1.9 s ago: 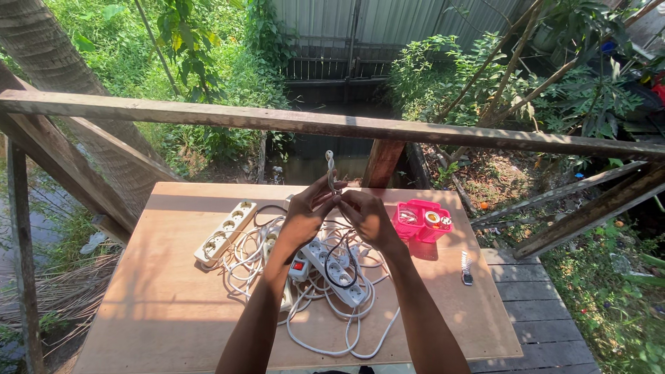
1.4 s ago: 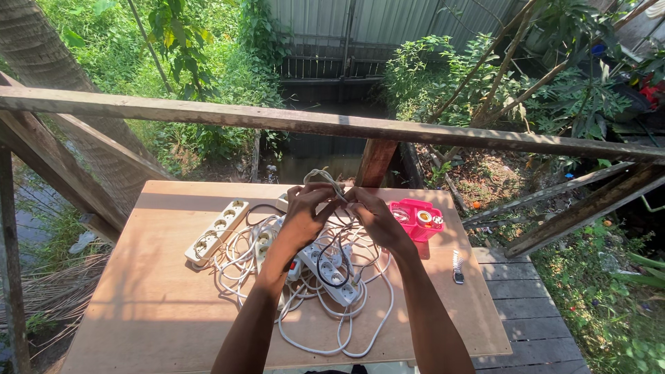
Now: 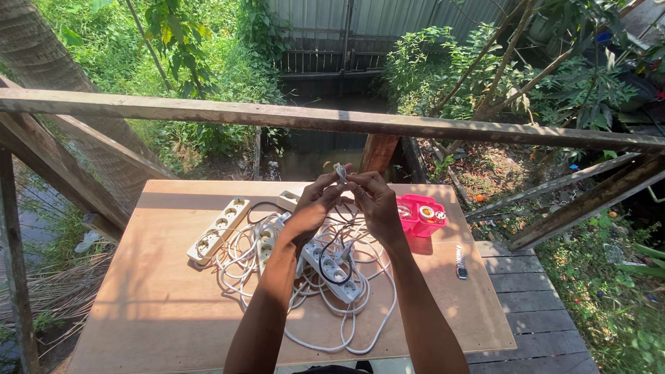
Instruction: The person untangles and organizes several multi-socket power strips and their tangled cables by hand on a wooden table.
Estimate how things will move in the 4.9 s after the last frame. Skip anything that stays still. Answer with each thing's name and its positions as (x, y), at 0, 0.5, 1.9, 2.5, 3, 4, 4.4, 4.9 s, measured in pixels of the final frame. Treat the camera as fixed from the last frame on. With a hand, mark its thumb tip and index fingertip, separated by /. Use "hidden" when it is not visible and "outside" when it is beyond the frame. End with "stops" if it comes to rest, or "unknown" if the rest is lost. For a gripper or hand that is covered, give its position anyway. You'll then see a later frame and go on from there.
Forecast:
coiled white cable: (341, 175) (339, 178) (341, 184) (338, 188) (345, 184) (347, 181) (337, 179) (321, 169)
left hand: (342, 187)/(349, 171) (341, 192)/(345, 176) (349, 196)/(347, 177) (334, 185)/(338, 184) (342, 200)/(340, 195) (344, 189)/(349, 180) (351, 189)/(346, 182) (325, 165)/(324, 164)
right hand: (351, 187)/(346, 181) (357, 179)/(350, 180) (349, 201)/(347, 179) (343, 201)/(340, 187) (355, 190)/(354, 177) (354, 183)/(357, 173) (349, 187)/(356, 182) (342, 195)/(343, 189)

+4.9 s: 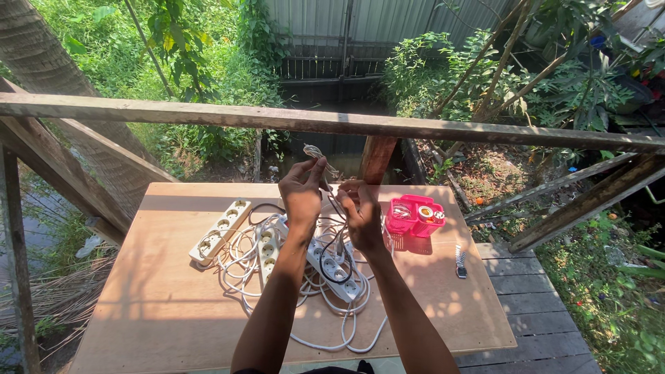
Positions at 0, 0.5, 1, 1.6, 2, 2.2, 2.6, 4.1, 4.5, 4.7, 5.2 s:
coiled white cable: (320, 166) (318, 171) (333, 175) (329, 175) (335, 175) (338, 174) (333, 172) (322, 180) (325, 181) (326, 183) (334, 188)
left hand: (323, 162)/(323, 161) (317, 166)/(320, 167) (326, 169)/(335, 173) (321, 167)/(330, 172) (326, 170)/(335, 173) (343, 192)/(339, 167) (341, 185)/(334, 165) (320, 183)/(322, 164) (315, 182)/(331, 165) (315, 184)/(334, 171) (335, 208)/(329, 191)
right hand: (340, 191)/(342, 185) (347, 188)/(342, 185) (353, 183)/(355, 180) (338, 199)/(343, 184) (346, 194)/(346, 189) (346, 193)/(344, 183) (348, 192)/(342, 185) (349, 187)/(346, 185) (344, 190)/(337, 187) (339, 197)/(336, 194) (338, 199)/(344, 185)

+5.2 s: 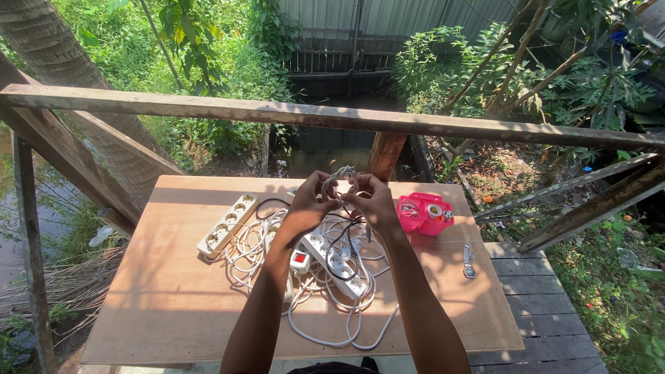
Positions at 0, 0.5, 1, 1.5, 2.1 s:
left hand: (341, 205)/(335, 187) (349, 194)/(342, 197) (344, 189)/(349, 196) (335, 175)/(348, 186) (339, 176)/(351, 173)
right hand: (344, 195)/(351, 181) (363, 192)/(352, 186) (377, 192)/(366, 196) (384, 182)/(377, 178) (368, 177)/(369, 175)

